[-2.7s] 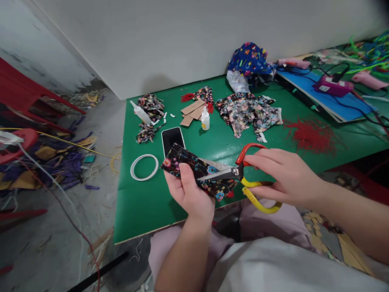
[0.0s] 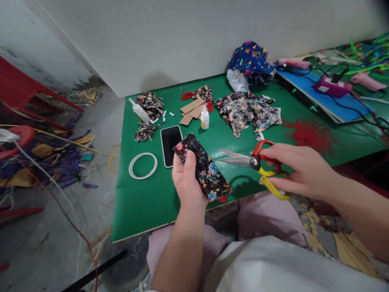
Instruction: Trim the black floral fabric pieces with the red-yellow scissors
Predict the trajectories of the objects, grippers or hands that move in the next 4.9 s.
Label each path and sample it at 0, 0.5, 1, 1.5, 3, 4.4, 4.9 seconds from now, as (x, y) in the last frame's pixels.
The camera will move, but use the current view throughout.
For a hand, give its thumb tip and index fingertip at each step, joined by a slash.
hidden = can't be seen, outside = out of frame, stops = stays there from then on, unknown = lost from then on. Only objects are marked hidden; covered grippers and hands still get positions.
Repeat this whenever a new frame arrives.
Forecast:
red-yellow scissors: (255, 163) (247, 171) (254, 159) (244, 169) (282, 140) stops
small black floral piece with red tassel: (204, 169) (195, 169) (194, 167) (195, 166) (249, 126) (203, 94) (203, 94)
left hand: (191, 148)/(188, 140) (179, 159)/(167, 145) (177, 157)/(167, 144) (180, 157)/(170, 146) (245, 119)/(222, 84) unknown
right hand: (265, 178)/(257, 160) (257, 180)/(250, 166) (261, 171)/(256, 159) (253, 185)/(250, 166) (262, 142)/(258, 143) (195, 115)/(191, 111) (192, 105)/(189, 102)

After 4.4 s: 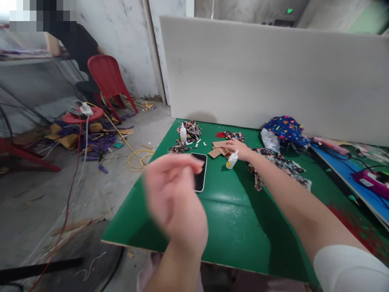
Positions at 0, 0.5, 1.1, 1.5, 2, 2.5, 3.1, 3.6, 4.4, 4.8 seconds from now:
brown cardboard strip: (221, 144) (224, 143) (263, 168) (265, 166) (264, 166) (257, 173) (270, 175) (270, 175) (264, 176) (264, 178)
small glue bottle with yellow label: (232, 160) (233, 160) (209, 140) (204, 142) (211, 143) stops
right hand: (224, 153)/(222, 148) (225, 144)/(223, 141) (255, 159)/(248, 161) (253, 162)/(246, 161) (245, 172)/(244, 159) (245, 168)/(242, 172) (259, 166)/(257, 174) (258, 165)/(257, 175) (251, 167)/(248, 174) (252, 167)/(249, 172)

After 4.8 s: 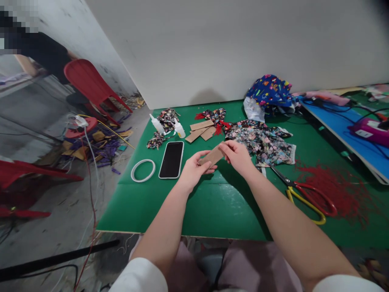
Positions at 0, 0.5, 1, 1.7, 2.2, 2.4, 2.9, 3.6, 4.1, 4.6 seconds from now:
brown cardboard strip: (212, 157) (212, 158) (212, 158) (212, 159) (211, 159) (211, 159) (211, 160) (214, 161) (208, 167) (201, 153)
left hand: (212, 162)/(210, 152) (211, 164)/(212, 155) (209, 168)/(214, 155) (209, 169)/(215, 158) (210, 170)/(215, 158) (212, 169)/(215, 158) (210, 171)/(215, 159) (212, 169)/(217, 158) (207, 155)/(218, 162) (198, 151)/(200, 145)
right hand: (220, 144)/(220, 150) (219, 146)/(219, 152) (219, 146)/(219, 152) (218, 147)/(218, 153) (218, 147)/(218, 153) (218, 147)/(218, 152) (218, 148)/(218, 153) (218, 147)/(217, 151) (214, 150)/(212, 148) (205, 170)/(199, 160)

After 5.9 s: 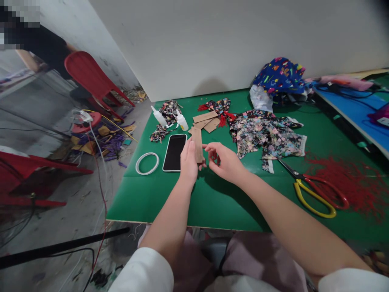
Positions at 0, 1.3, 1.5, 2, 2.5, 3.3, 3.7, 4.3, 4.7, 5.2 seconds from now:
brown cardboard strip: (198, 145) (198, 145) (199, 145) (202, 144) (193, 144) (201, 144) (195, 143) (220, 158) (223, 168) (220, 172)
left hand: (194, 140)/(199, 135) (194, 139)/(199, 136) (197, 140)/(200, 136) (199, 142)/(203, 138) (190, 138)/(201, 143) (198, 142)/(202, 138) (190, 137)/(202, 143) (218, 160)/(218, 154) (215, 160)/(217, 152) (210, 165)/(211, 152)
right hand: (210, 161)/(204, 152) (208, 159)/(202, 152) (207, 157)/(202, 155) (207, 156)/(205, 159) (205, 163)/(204, 165) (207, 158)/(205, 160) (208, 154)/(208, 157) (263, 181)/(262, 186) (369, 248)/(358, 237) unknown

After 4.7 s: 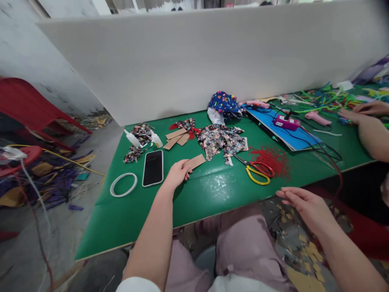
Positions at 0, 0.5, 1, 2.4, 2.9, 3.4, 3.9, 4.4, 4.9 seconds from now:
red-yellow scissors: (248, 165) (248, 165) (248, 165) (242, 139) (246, 121) (266, 70) (275, 73) (236, 137) (224, 132)
large black floral fabric: (221, 140) (221, 140) (221, 140) (221, 140) (222, 140) (235, 124) (230, 120) (222, 157) (223, 160)
brown cardboard strip: (194, 163) (192, 167) (199, 169) (195, 169) (194, 170) (195, 168) stops
left hand: (190, 165)/(191, 160) (187, 171)/(186, 161) (189, 169)/(180, 162) (189, 173)/(191, 168) (204, 173)/(206, 168) (209, 147)/(205, 145) (193, 125)/(195, 124) (214, 198)/(220, 201) (193, 169)/(193, 164)

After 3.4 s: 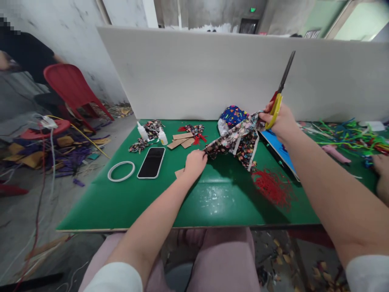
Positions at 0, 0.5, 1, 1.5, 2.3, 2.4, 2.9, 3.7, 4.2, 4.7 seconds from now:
red-yellow scissors: (279, 93) (289, 98) (239, 152) (227, 145) (203, 151) (208, 157) (215, 187) (256, 134) (217, 146) (212, 207)
large black floral fabric: (239, 139) (234, 134) (220, 169) (220, 172) (224, 172) (223, 172) (225, 163) (228, 152) (230, 154) (226, 165)
brown cardboard strip: (181, 173) (181, 173) (181, 173) (189, 170) (180, 167) (178, 167) (178, 168) stops
left hand: (210, 156)/(207, 153) (197, 131)/(200, 131) (200, 208)/(205, 213) (188, 173)/(190, 168) (182, 171)/(181, 171) (181, 171)/(179, 171) (186, 162)/(186, 156) (182, 153)/(180, 154) (181, 154)/(179, 155) (179, 153)/(176, 155)
right hand: (256, 114)/(265, 111) (269, 111)/(270, 111) (241, 162)/(238, 161) (229, 153)/(228, 152) (205, 158)/(205, 154) (208, 166)/(209, 162) (220, 185)/(222, 183) (253, 138)/(254, 137) (219, 150)/(220, 146) (220, 192)/(219, 198)

